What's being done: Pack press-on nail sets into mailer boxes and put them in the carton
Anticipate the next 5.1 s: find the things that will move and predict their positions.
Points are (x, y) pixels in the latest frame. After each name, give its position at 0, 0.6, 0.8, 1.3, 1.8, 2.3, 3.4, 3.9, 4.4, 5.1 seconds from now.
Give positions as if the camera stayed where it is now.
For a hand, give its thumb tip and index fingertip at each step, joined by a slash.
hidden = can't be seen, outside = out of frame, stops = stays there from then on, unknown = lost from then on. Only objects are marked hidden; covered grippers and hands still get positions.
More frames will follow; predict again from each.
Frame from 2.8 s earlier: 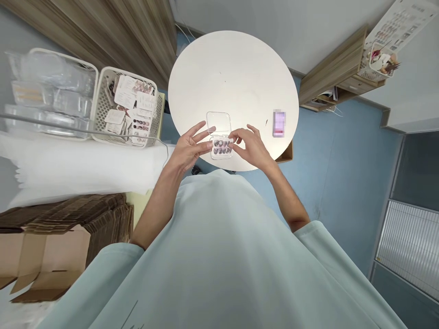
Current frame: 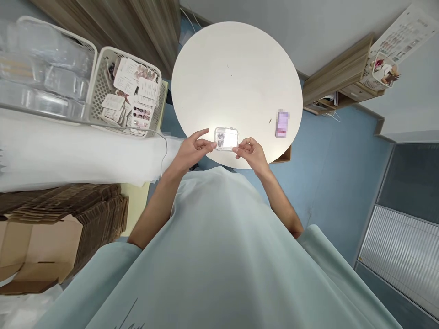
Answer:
clear plastic case of press-on nails: (226, 139) (210, 136) (208, 138) (209, 143) (207, 143) hidden hidden (164, 157) hidden hidden
white foam wrap sheet: hidden hidden hidden hidden hidden (61, 152) (48, 158) (60, 129) (186, 86) (243, 104)
left hand: (218, 143)/(211, 129) (207, 141)/(200, 135) (206, 142)/(199, 139) (202, 145)/(202, 144) (189, 150)/(190, 146) (131, 165)/(119, 158) (95, 164)/(100, 158) (110, 139)/(114, 133) (209, 133)/(213, 134) (231, 122)/(224, 110)
right hand: (231, 146)/(242, 147) (211, 140)/(223, 141) (211, 143)/(218, 142) (213, 148)/(215, 147) (208, 147)/(210, 146) (157, 155)/(159, 154) (113, 159)/(114, 150) (115, 129)/(114, 98) unknown

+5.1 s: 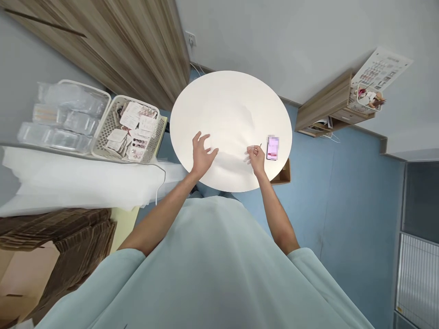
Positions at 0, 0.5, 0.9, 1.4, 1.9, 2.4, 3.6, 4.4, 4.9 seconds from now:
clear plastic case of press-on nails: hidden hidden hidden (203, 167) (203, 169) (223, 172) hidden (220, 176) hidden
white foam wrap sheet: (230, 133) (230, 142) (229, 147) (228, 151) (230, 152) (230, 153) (224, 145) (221, 151) (221, 154)
left hand: (218, 149)/(213, 138) (217, 162)/(214, 163) (214, 159)/(212, 159) (204, 173)/(204, 160) (201, 176)/(203, 163) (219, 179)/(224, 167) (218, 175)/(217, 177) (212, 176)/(213, 178) (215, 176)/(216, 172)
right hand: (248, 144)/(249, 149) (245, 144)/(246, 150) (239, 169)/(242, 172) (242, 166)/(244, 168) (244, 176)/(247, 175) (243, 180)/(243, 181) (218, 179)/(216, 181) (224, 175)/(227, 175) (224, 176)/(225, 177)

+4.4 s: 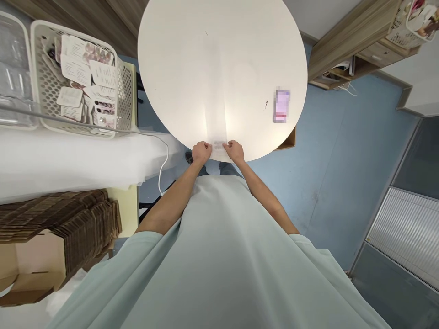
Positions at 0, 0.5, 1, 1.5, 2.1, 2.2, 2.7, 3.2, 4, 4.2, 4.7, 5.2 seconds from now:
white foam wrap sheet: (216, 114) (217, 118) (219, 123) (217, 121) (216, 122) (216, 122) (216, 118) (215, 130) (215, 127) stops
left hand: (210, 145)/(211, 147) (212, 145)/(214, 141) (217, 156)/(221, 143) (217, 154)/(223, 145) (213, 141)/(211, 134) (212, 139)/(210, 133) (214, 136)/(215, 122) (215, 153)/(217, 140) (210, 138)/(208, 140) (210, 136)/(208, 139) (205, 123)/(202, 122) (204, 124)/(206, 123)
right hand: (224, 144)/(226, 144) (223, 145)/(225, 146) (220, 143)/(225, 149) (231, 152)/(223, 142) (225, 136)/(224, 134) (225, 135)/(225, 134) (225, 134)/(219, 127) (225, 151)/(218, 141) (222, 133)/(221, 138) (222, 133)/(222, 131) (216, 137)/(214, 126) (218, 140)/(213, 129)

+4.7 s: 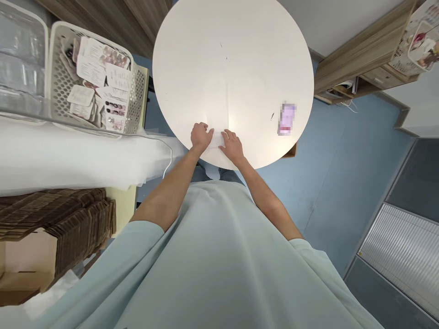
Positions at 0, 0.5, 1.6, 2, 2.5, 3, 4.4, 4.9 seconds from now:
white foam wrap sheet: (217, 133) (218, 132) (216, 127) (213, 120) (216, 122) (217, 139) (218, 148) (217, 146)
left hand: (211, 130)/(209, 128) (210, 130)/(212, 130) (217, 139)/(213, 133) (209, 128)/(209, 132) (212, 137)/(218, 127) (212, 157)/(216, 147) (209, 160)/(216, 149) (210, 156)/(216, 143)
right hand: (220, 144)/(219, 133) (222, 147)/(219, 136) (221, 133)/(223, 130) (222, 124)/(223, 121) (220, 137)/(217, 125) (221, 156)/(221, 147) (222, 156)/(220, 146) (217, 158)/(218, 146)

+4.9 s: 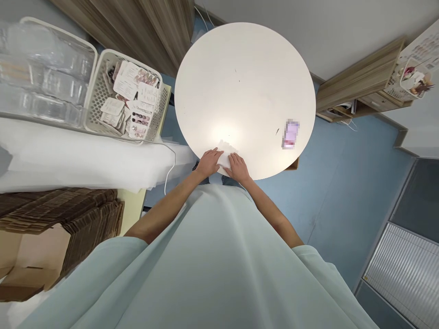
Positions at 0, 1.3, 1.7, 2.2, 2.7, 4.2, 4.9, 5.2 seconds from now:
white foam wrap sheet: (225, 155) (210, 146) (201, 146) stops
brown cardboard mailer box: (38, 260) (38, 260) (38, 260) (38, 260) (38, 260) (42, 249) outside outside
left hand: (218, 165)/(224, 153) (206, 152)/(204, 147) (194, 148)/(193, 142) (204, 168)/(202, 160) (175, 189)/(171, 180) (67, 247)/(80, 229) outside (79, 256)/(100, 232)
right hand: (224, 166)/(226, 156) (213, 153)/(215, 150) (208, 157)/(209, 143) (220, 172)/(218, 154) (205, 189)/(200, 169) (108, 237)/(94, 221) outside/(18, 224) (80, 237)/(97, 192)

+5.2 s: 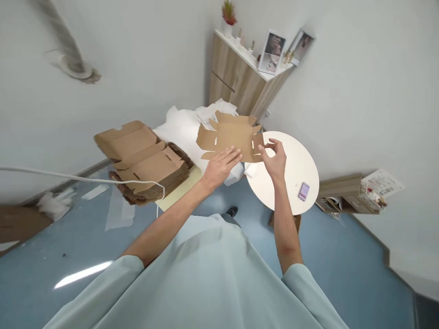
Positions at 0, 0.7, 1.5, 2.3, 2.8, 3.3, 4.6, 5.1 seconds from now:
brown cardboard mailer box: (231, 137) (278, 177) stops
left hand: (232, 161)/(243, 158) (264, 189)/(271, 192) (258, 188)/(257, 191) unknown
right hand: (261, 147)/(268, 140) (287, 192)/(288, 193) (278, 185)/(280, 181) (266, 195)/(278, 183) (266, 194)/(276, 182) (265, 194)/(276, 182) (281, 198)/(280, 198) (277, 192)/(276, 195)

